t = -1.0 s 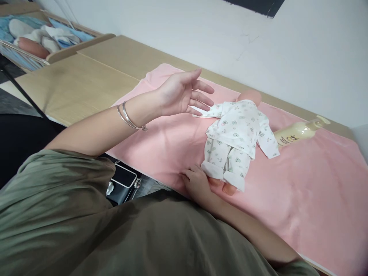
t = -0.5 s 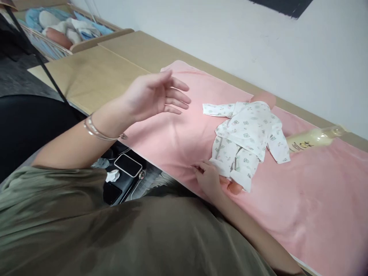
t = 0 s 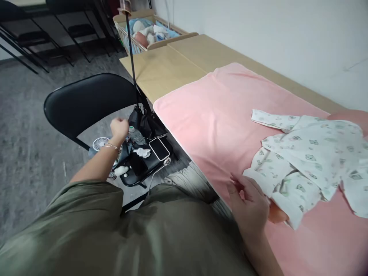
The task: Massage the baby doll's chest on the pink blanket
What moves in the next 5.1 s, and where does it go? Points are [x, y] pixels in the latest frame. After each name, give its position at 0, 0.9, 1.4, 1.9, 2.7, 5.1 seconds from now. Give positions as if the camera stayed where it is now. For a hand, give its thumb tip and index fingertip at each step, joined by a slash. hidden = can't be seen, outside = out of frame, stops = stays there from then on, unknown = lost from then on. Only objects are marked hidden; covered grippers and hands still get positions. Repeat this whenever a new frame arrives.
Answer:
crumpled white tissue: [142, 153] [164, 167] [231, 164] [222, 165] [209, 167] hidden
right hand: [231, 180]/[230, 175] [255, 205]/[256, 196] [260, 212]/[260, 203] [258, 210]/[257, 201] [259, 210]/[256, 202] [254, 203]/[254, 197]

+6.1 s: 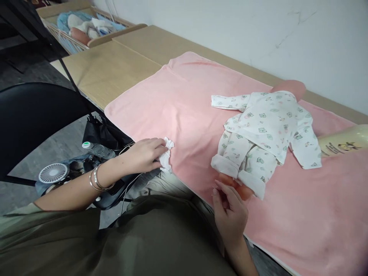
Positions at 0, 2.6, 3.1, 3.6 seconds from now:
crumpled white tissue: [166, 155] hidden [108, 164] hidden

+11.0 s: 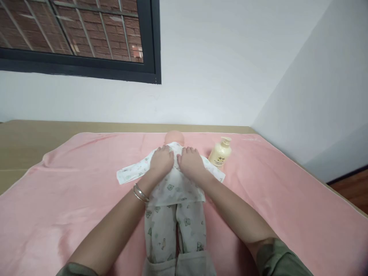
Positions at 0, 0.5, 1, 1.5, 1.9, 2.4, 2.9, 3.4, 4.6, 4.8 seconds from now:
left hand: [171, 152]/[171, 151] [172, 160]/[170, 152] [176, 158]/[178, 149] [169, 148]/[168, 151] [169, 149]/[166, 152] [169, 148]/[169, 150] [171, 153]/[172, 155] [172, 153]/[170, 153] [174, 160]/[174, 151] [172, 154]/[171, 155]
right hand: [179, 155]/[183, 152] [183, 148]/[186, 145] [181, 146]/[186, 143] [176, 154]/[180, 148] [176, 152]/[179, 149] [175, 158]/[177, 151] [175, 157]/[178, 152] [177, 152]/[182, 148] [179, 147]/[182, 148] [176, 155]/[180, 149]

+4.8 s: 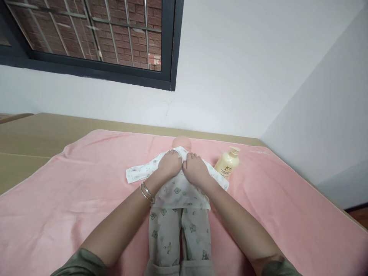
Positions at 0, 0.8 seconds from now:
left hand: [179, 159]/[179, 160] [176, 150]/[175, 155]
right hand: [184, 160]/[187, 155] [179, 170]/[180, 157]

